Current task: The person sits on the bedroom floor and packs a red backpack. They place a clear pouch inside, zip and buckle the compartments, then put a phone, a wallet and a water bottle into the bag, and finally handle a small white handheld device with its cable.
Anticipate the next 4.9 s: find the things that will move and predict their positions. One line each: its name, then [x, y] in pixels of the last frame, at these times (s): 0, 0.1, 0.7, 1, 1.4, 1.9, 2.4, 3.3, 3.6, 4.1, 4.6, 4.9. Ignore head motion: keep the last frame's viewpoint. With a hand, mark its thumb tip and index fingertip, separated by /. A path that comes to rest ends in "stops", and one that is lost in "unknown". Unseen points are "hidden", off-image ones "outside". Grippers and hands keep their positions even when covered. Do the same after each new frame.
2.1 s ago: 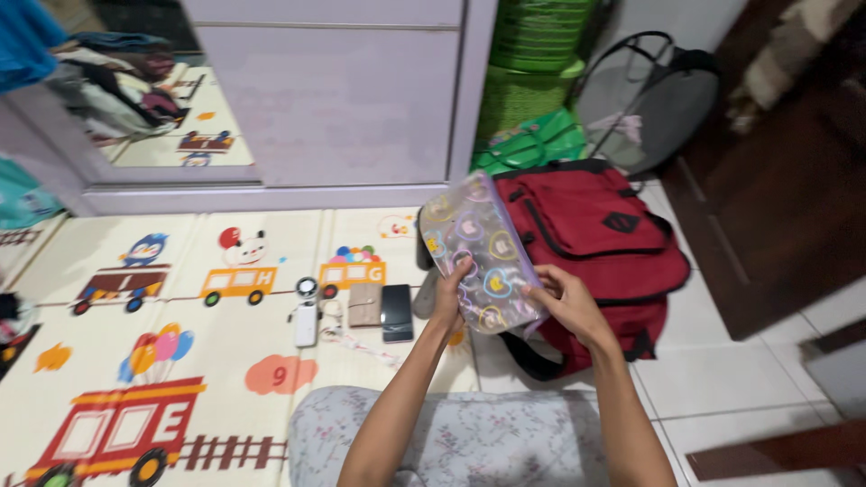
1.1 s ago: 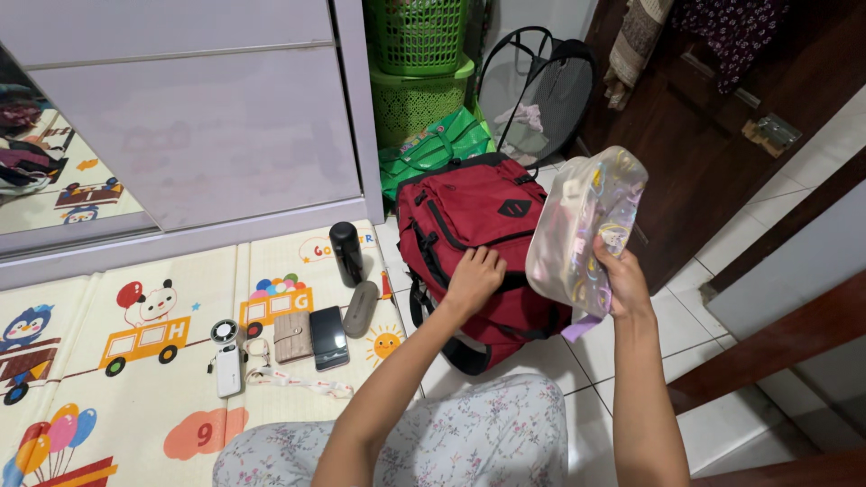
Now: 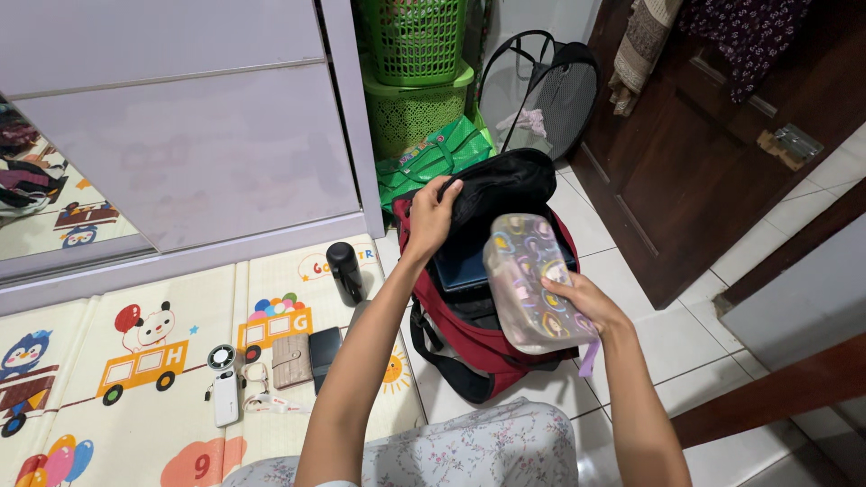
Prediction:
clear patterned pouch: [536, 284] [527, 284] [497, 271] [494, 261] hidden hidden hidden hidden hidden hidden hidden hidden
left hand: [458, 184]/[457, 185] [461, 182]/[459, 180] [477, 206]/[474, 198] [480, 211]/[477, 204] [490, 233]/[489, 225] [503, 257]/[500, 248] [503, 269]/[500, 265] [493, 265]/[485, 268] [488, 258]/[482, 263] [511, 314]/[509, 296] [481, 312]/[485, 303] [482, 320]/[494, 302]
right hand: [543, 281]/[536, 281] [534, 279]/[531, 269] [499, 274]/[517, 244] [476, 303]/[488, 259] [461, 267]/[474, 248] [456, 264]/[463, 250] [470, 257]/[474, 249] [526, 306]/[525, 300] [496, 339]/[511, 312] [517, 331]/[526, 320] [516, 321]/[517, 312] [519, 307]/[507, 294]

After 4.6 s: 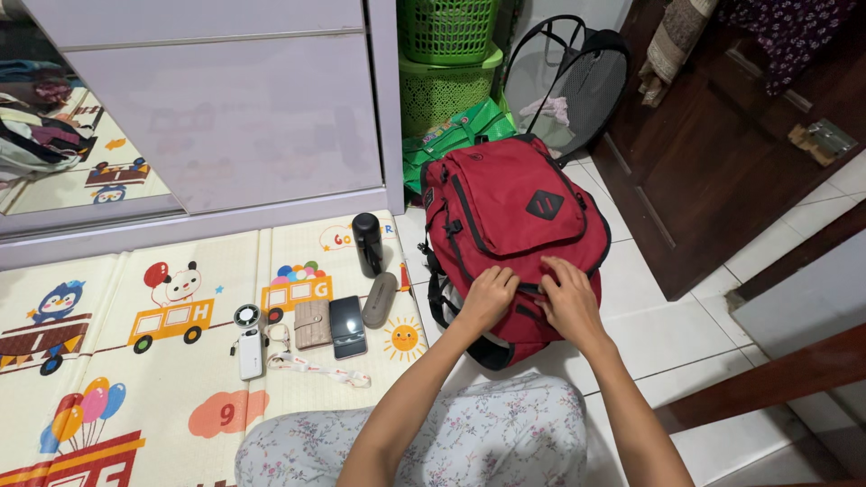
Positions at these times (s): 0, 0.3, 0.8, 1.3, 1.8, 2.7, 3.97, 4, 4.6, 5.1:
left hand: [508, 289]/[513, 281] [510, 297]/[524, 280] [475, 248]/[456, 242] [475, 253]/[471, 238] [453, 219]/[441, 220] [546, 198]/[549, 182] [574, 219]/[572, 189] [573, 219]/[573, 190] [570, 220]/[570, 191] [578, 204]/[579, 195]
right hand: [544, 299]/[547, 290] [547, 287]/[536, 273] [541, 289]/[536, 284] [458, 229]/[467, 201] [463, 241]/[468, 211] [511, 254]/[506, 248] [583, 215]/[575, 200] [582, 216]/[572, 200] [588, 224]/[580, 206] [599, 215]/[595, 213]

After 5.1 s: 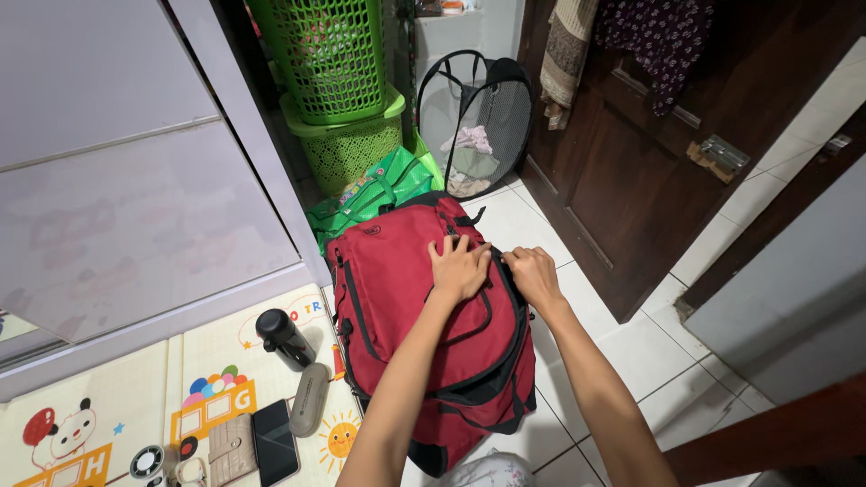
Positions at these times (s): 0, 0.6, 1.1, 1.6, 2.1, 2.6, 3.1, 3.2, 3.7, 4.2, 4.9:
red backpack: [430, 322] [430, 327] [428, 325] [425, 322] [426, 325] [423, 327] [426, 327] [427, 327] [422, 328] [410, 336] [414, 335]
left hand: [486, 255]/[487, 243] [495, 252]/[501, 256] [494, 248]/[504, 245] [513, 287]/[514, 285] [515, 280]/[515, 280] [515, 287]/[521, 277] [523, 339]/[512, 330] [523, 334]/[514, 324] [519, 333]/[506, 328] [461, 402]/[465, 384] [444, 384]/[442, 385]
right hand: [512, 262]/[507, 260] [537, 284]/[533, 284] [543, 321]/[542, 323] [519, 301]/[527, 301] [527, 326]/[531, 326] [528, 379]/[525, 367] [516, 382]/[518, 381] [512, 384]/[514, 382] [461, 414]/[466, 412] [460, 391]/[470, 383] [485, 372]/[481, 362]

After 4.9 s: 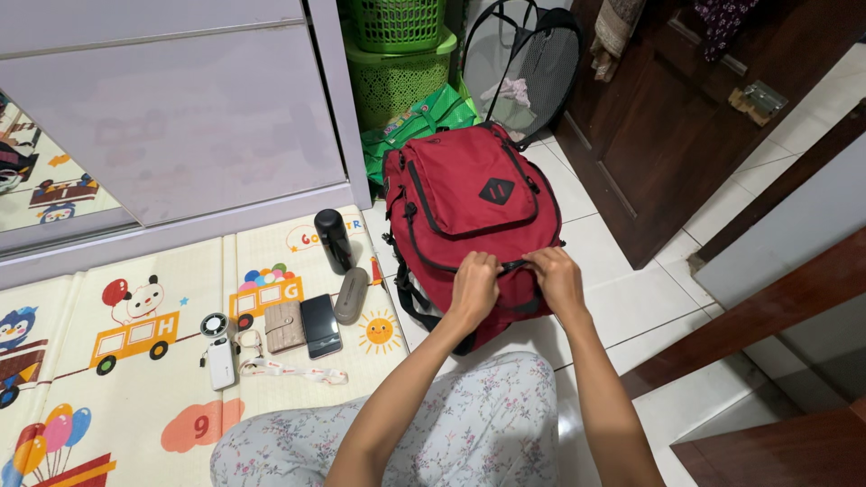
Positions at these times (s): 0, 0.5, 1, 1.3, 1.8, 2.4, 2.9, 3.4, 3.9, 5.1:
left hand: [496, 269]/[494, 269] [458, 269]/[456, 266] [426, 267]/[424, 266] [435, 267]/[433, 265] [454, 275]/[444, 267] [444, 264]/[441, 261] [446, 273]/[440, 271] [452, 273]/[443, 272] [443, 264]/[436, 262] [402, 220]/[398, 222]
right hand: [528, 265]/[526, 256] [536, 262]/[536, 256] [542, 266]/[535, 258] [450, 271]/[454, 256] [455, 275]/[457, 265] [460, 282]/[462, 273] [456, 285]/[463, 279] [463, 286]/[465, 277] [454, 279]/[461, 273] [458, 289]/[467, 284]

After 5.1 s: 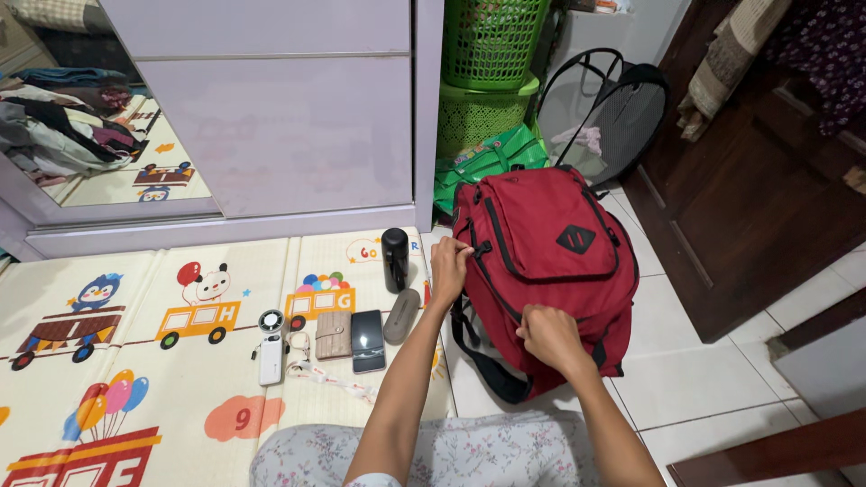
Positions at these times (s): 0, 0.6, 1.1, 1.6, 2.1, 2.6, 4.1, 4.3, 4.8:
left hand: [469, 249]/[465, 250] [468, 249]/[464, 249] [464, 226]/[460, 228] [457, 226]/[452, 227] [466, 325]/[461, 317] [461, 287]/[456, 270] [474, 277]/[468, 258] stops
right hand: [519, 328]/[530, 325] [482, 256]/[482, 253] [485, 264]/[484, 261] [484, 258]/[490, 257] [481, 263]/[479, 244] [484, 265]/[482, 240] [483, 264]/[479, 249] stops

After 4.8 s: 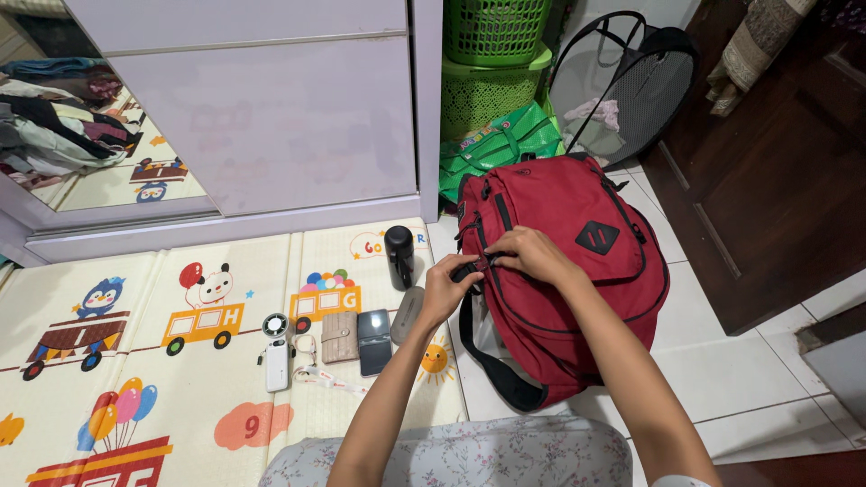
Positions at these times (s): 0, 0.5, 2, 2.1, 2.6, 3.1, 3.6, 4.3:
left hand: [481, 276]/[475, 257] [486, 274]/[478, 254] [481, 267]/[477, 253] [481, 267]/[477, 252] [482, 267]/[480, 252] [484, 267]/[483, 252] [546, 258]/[534, 233] [559, 296]/[569, 248]
right hand: [500, 264]/[491, 250] [499, 263]/[492, 250] [496, 266]/[487, 252] [496, 265]/[487, 252] [497, 267]/[488, 252] [496, 267]/[486, 251] [589, 246]/[600, 230] [634, 268]/[648, 258]

